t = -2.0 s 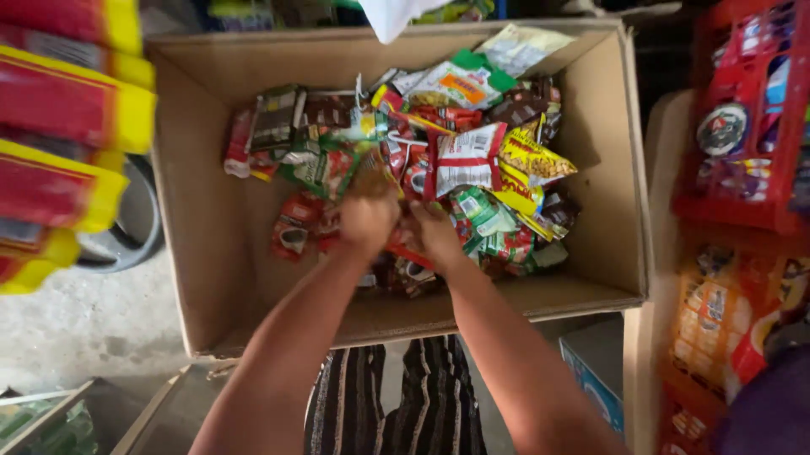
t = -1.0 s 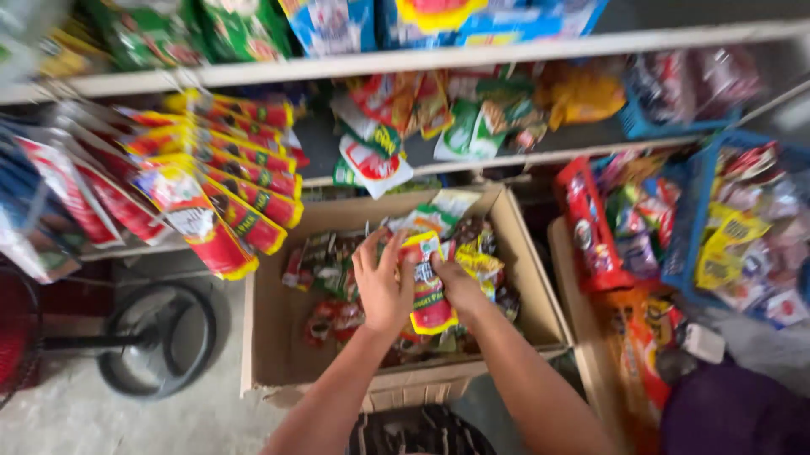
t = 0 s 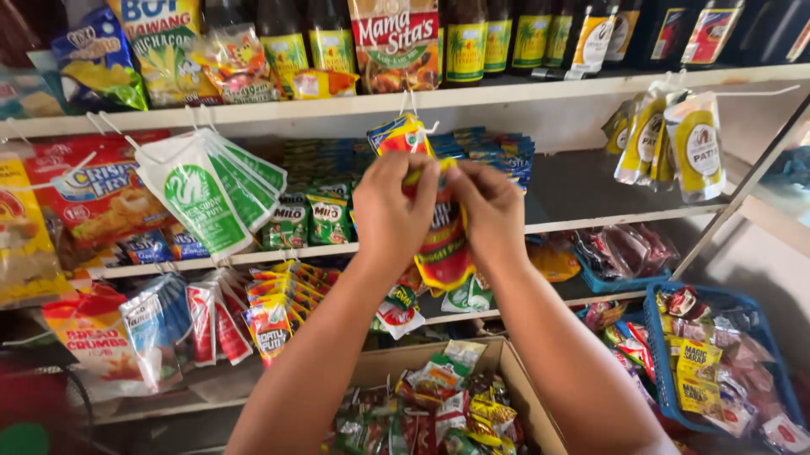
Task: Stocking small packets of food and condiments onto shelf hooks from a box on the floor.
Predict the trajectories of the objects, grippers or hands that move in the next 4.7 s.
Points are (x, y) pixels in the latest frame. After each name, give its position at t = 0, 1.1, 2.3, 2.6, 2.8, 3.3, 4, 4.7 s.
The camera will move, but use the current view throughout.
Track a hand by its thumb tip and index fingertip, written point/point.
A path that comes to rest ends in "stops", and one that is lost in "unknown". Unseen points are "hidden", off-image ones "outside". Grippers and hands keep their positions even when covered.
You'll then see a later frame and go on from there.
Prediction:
red and yellow Datu Puti pouch: (442, 230) (434, 190) (417, 205) stops
left hand: (433, 167)/(426, 167) (421, 118)/(414, 118) (408, 279)/(410, 270) (403, 367)/(400, 365) (382, 425)/(381, 423) outside outside outside
right hand: (451, 176)/(444, 170) (445, 120)/(442, 133) (424, 282)/(417, 261) (413, 365)/(408, 355) (400, 416)/(397, 408) outside outside outside

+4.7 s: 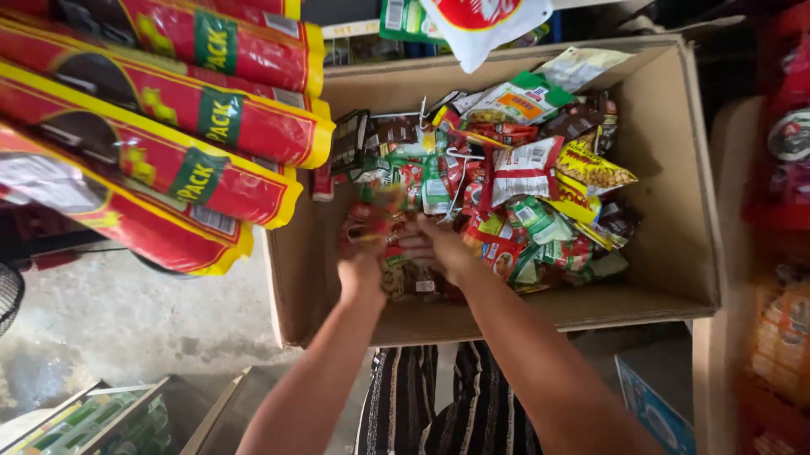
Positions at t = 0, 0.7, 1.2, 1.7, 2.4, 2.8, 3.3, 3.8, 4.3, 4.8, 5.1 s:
red and yellow Datu Puti pouch: (377, 221) (542, 257) outside hidden hidden hidden hidden hidden hidden hidden hidden
left hand: (379, 240)/(374, 233) (479, 284)/(470, 268) outside unknown
right hand: (418, 215)/(405, 227) (573, 219)/(537, 208) (646, 263)/(581, 254) unknown

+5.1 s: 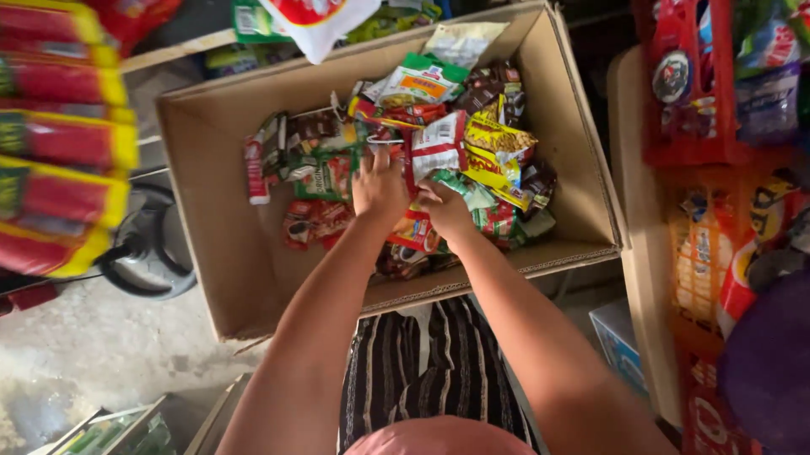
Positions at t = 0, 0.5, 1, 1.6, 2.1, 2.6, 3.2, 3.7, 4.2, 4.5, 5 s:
red and yellow Datu Puti pouch: (385, 116) (378, 118) (396, 172) (408, 241) (339, 307) hidden hidden hidden hidden hidden hidden
left hand: (402, 181)/(400, 165) (397, 150)/(395, 137) (414, 215)/(413, 201) (391, 231)/(387, 186) (260, 320)/(251, 287) unknown
right hand: (421, 203)/(417, 184) (411, 198)/(413, 176) (416, 189)/(406, 189) (416, 212)/(417, 215) (393, 184)/(379, 170) unknown

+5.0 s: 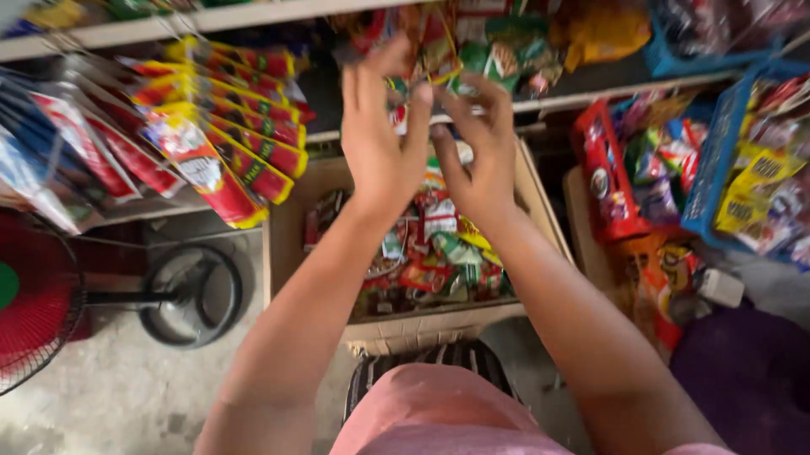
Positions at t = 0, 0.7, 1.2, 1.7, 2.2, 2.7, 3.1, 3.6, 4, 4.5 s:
left hand: (419, 82)/(391, 42) (438, 267)/(431, 257) (419, 274)/(423, 268) (379, 287)/(383, 281) (385, 257)/(379, 251) (404, 266)/(397, 261) (416, 273)/(418, 264) (389, 219)/(383, 201) (391, 233)/(390, 226) (399, 230)/(392, 229)
right hand: (443, 132)/(440, 88) (473, 252)/(483, 235) (468, 256)/(475, 244) (415, 272)/(428, 248) (418, 274)/(402, 256) (429, 271)/(430, 249) (414, 258)/(409, 242) (417, 273)/(415, 253) (417, 274)/(414, 258) (415, 244)/(412, 230)

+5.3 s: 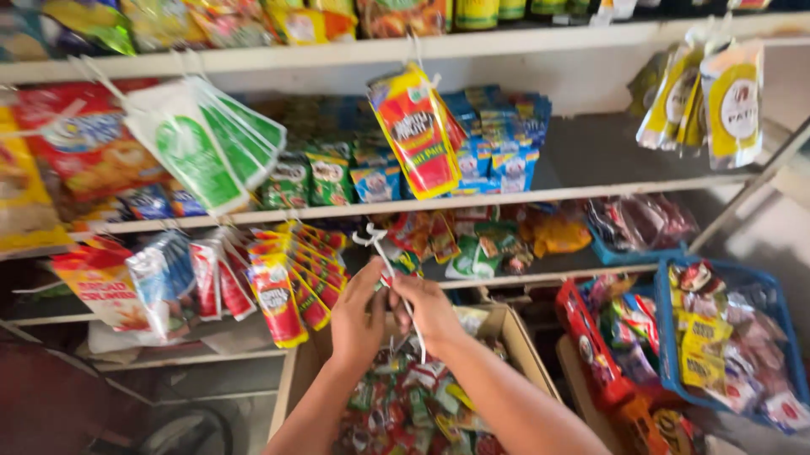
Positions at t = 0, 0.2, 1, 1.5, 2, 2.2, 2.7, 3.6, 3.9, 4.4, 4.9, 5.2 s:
white hook with a bunch of Datu Puti pouches: (414, 129) (414, 129) (414, 129) (414, 129) (414, 129) (414, 129) (420, 116) (468, 96) (535, 92) (619, 62) (620, 59) (621, 53)
white wire shelf hook: (390, 272) (375, 215) (334, 90) (333, 80) (324, 63) stops
left hand: (377, 295)/(378, 262) (358, 244)/(357, 209) (323, 112)/(330, 84) (332, 110)/(333, 82) (323, 121)/(323, 113) (363, 178)/(364, 173) (436, 117)/(426, 73) (496, 68)/(511, 39) (569, 63)/(584, 42) (653, 32)/(670, 12) (655, 23)/(674, 5) (655, 17)/outside
right hand: (398, 278)/(395, 301) (382, 218)/(379, 240) (339, 94)/(343, 115) (341, 91)/(348, 112) (373, 138)/(370, 156) (454, 145)/(447, 163) (474, 84)/(459, 103) (480, 24)/(472, 35) (548, 29)/(545, 42) (630, 11)/(628, 23) (625, 10)/(622, 18) (623, 6)/(622, 15)

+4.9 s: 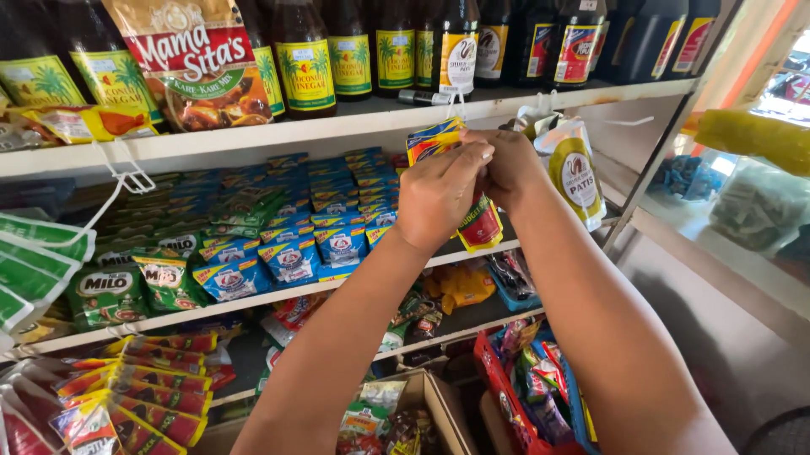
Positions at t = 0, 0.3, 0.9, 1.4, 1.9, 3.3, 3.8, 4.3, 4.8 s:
white hook with a bunch of Datu Puti pouches: (458, 185) (457, 180) (459, 186) (453, 184) (457, 157) hidden hidden hidden hidden
left hand: (477, 159)/(487, 146) (476, 154)/(486, 141) (492, 152)/(500, 134) (504, 149)/(503, 134) (505, 151)/(511, 133) outside outside outside outside
right hand: (470, 131)/(468, 138) (467, 128)/(467, 136) (479, 123)/(474, 135) (506, 144)/(491, 142) (513, 142)/(504, 148) outside outside outside outside

